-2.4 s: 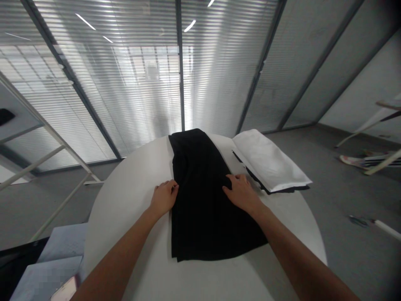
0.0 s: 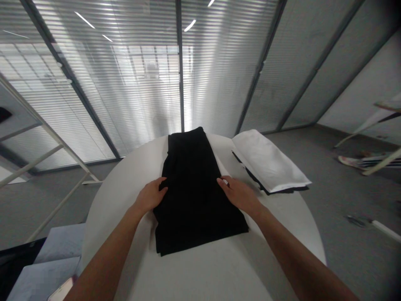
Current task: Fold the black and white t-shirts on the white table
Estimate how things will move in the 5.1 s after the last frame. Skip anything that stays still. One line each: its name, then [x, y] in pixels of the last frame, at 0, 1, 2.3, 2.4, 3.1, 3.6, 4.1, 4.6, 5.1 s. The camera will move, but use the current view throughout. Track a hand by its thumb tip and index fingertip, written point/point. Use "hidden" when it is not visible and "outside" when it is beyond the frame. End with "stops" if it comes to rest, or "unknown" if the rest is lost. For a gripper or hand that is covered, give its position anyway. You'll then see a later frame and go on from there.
black t-shirt: [194, 194] [194, 204] [194, 211] [195, 211] [194, 213] [194, 215] [195, 217] stops
left hand: [166, 187]/[166, 178] [162, 194]/[166, 191] [163, 182]/[160, 190] [165, 182]/[161, 185] [167, 181]/[163, 176] [161, 179]/[160, 186] [165, 190]/[162, 182] [166, 186]/[162, 181] [166, 184]/[162, 183]
right hand: [219, 181]/[220, 180] [223, 194]/[217, 193] [224, 185]/[224, 181] [222, 186]/[222, 180] [221, 185]/[219, 178] [224, 184]/[222, 182] [224, 188]/[222, 190] [223, 187]/[217, 182] [223, 184]/[220, 184]

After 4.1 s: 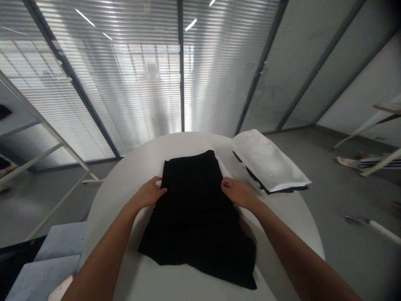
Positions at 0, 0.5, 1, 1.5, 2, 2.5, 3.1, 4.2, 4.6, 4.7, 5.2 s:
black t-shirt: [195, 216] [195, 216] [195, 218] [195, 219] [195, 219] [194, 213] [194, 211] [193, 222] stops
left hand: [166, 188]/[163, 181] [167, 185]/[163, 180] [167, 183]/[163, 182] [169, 167]/[166, 168] [172, 166]/[167, 169] [168, 158]/[163, 157] [164, 157]/[161, 154] [174, 176]/[175, 167] [191, 174]/[188, 164] [191, 174]/[186, 164] [184, 182]/[177, 163]
right hand: [225, 187]/[223, 189] [224, 186]/[218, 181] [224, 183]/[221, 183] [218, 164]/[216, 164] [214, 161]/[214, 163] [217, 153]/[218, 151] [224, 154]/[221, 149] [209, 165]/[208, 165] [191, 174]/[193, 162] [192, 174]/[193, 163] [208, 181]/[207, 162]

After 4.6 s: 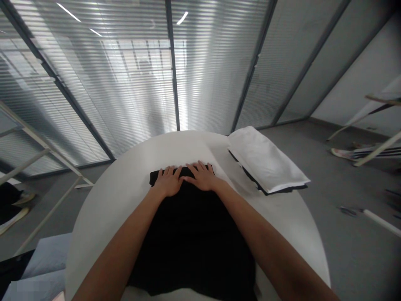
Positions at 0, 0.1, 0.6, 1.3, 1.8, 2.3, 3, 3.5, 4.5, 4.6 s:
black t-shirt: [189, 232] [189, 231] [189, 231] [189, 231] [188, 222] [187, 212] [186, 216] stops
left hand: [184, 178]/[181, 167] [184, 178]/[180, 166] [177, 188]/[170, 166] [156, 180]/[156, 180] [159, 163]/[154, 156] [155, 158]/[150, 151] [153, 166]/[153, 158] unknown
right hand: [185, 178]/[187, 164] [185, 178]/[187, 165] [203, 184]/[201, 163] [206, 171]/[210, 173] [208, 150]/[209, 149] [212, 146]/[212, 147] [214, 158]/[214, 157] [214, 156]/[211, 159] [205, 162]/[208, 160] [205, 162]/[207, 158]

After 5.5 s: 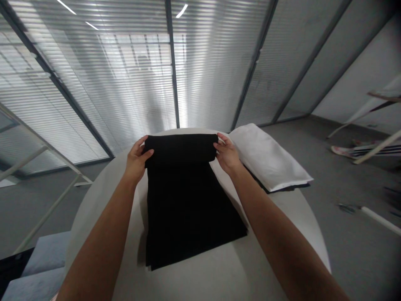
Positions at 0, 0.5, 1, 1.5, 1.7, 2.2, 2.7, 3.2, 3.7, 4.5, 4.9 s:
black t-shirt: [188, 199] [189, 203] [190, 210] stops
left hand: [155, 153]/[148, 137] [155, 164]/[148, 143] [141, 174]/[150, 173] [156, 182]/[158, 174] [153, 182]/[155, 173] [163, 199]/[162, 177] [152, 195]/[163, 175] [188, 175]/[183, 165] [186, 176]/[180, 166] [158, 180]/[160, 178] [154, 181]/[158, 177]
right hand: [215, 145]/[218, 135] [209, 156]/[212, 142] [221, 159]/[216, 158] [210, 175]/[210, 164] [213, 176]/[211, 162] [201, 161]/[207, 164] [205, 160]/[210, 165] [186, 169]/[185, 164] [189, 168]/[189, 165] [194, 167]/[191, 166] [203, 168]/[199, 164]

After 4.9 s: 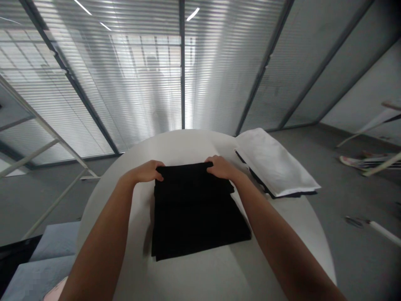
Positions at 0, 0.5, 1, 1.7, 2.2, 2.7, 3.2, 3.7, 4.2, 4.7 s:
black t-shirt: [197, 210] [185, 170] [188, 182] [188, 183] [188, 184] [184, 184] [180, 187] [218, 204] [282, 155] [283, 156]
left hand: [161, 178]/[165, 175] [154, 158]/[160, 154] [186, 168]/[183, 158] [188, 171]/[185, 162] [169, 177]/[165, 165] [159, 178]/[156, 166] [158, 177]/[157, 165] [159, 182]/[160, 176] stops
right hand: [209, 169]/[205, 164] [215, 156]/[209, 152] [192, 166]/[190, 158] [191, 169]/[190, 163] [206, 176]/[208, 165] [207, 179]/[210, 170] [180, 173]/[184, 165] [212, 182]/[212, 176] [283, 136]/[287, 141] [291, 137]/[297, 128]

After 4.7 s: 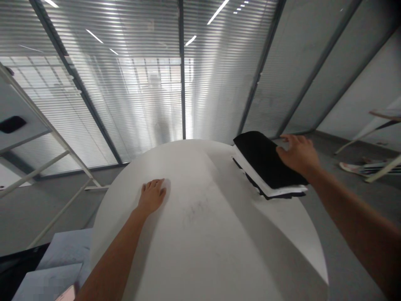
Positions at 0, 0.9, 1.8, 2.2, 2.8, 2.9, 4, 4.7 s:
left hand: [164, 189]/[165, 179] [188, 203]/[185, 187] unknown
right hand: [277, 144]/[281, 137] [205, 201]/[204, 186] stops

